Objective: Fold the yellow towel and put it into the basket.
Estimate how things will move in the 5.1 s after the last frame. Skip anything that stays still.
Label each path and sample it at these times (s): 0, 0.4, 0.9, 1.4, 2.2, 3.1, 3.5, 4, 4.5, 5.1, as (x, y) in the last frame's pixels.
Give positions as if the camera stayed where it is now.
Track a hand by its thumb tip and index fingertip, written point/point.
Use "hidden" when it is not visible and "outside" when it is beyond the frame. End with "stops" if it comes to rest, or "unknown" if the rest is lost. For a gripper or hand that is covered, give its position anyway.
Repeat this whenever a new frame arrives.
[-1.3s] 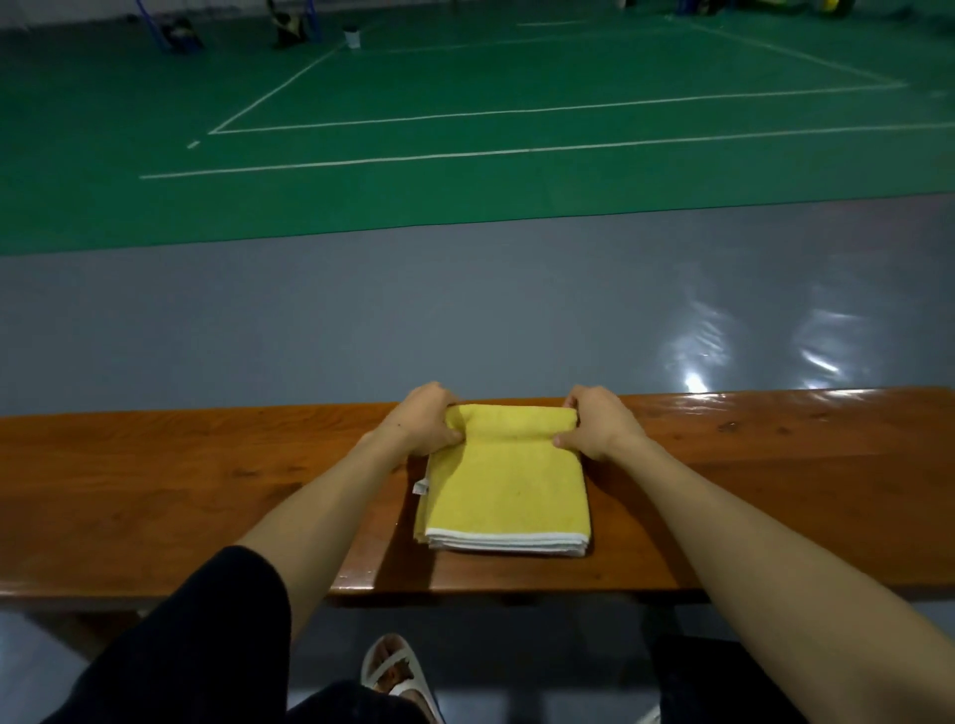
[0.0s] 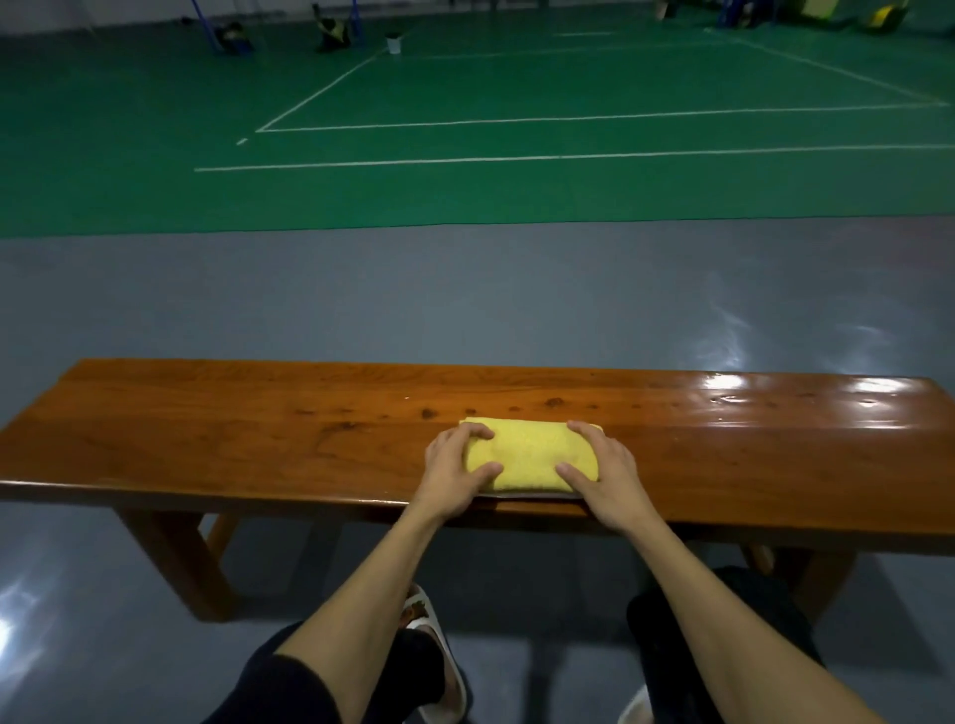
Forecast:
yellow towel: (531, 455) (493, 453) (45, 680) outside outside outside outside outside hidden hidden
left hand: (501, 461)/(494, 432) (472, 466)/(440, 419) outside outside outside outside outside (100, 679)/(83, 640) outside outside
right hand: (557, 463)/(568, 421) (520, 455)/(525, 407) (92, 675)/(87, 597) outside outside outside outside (120, 723)/(134, 650) outside outside

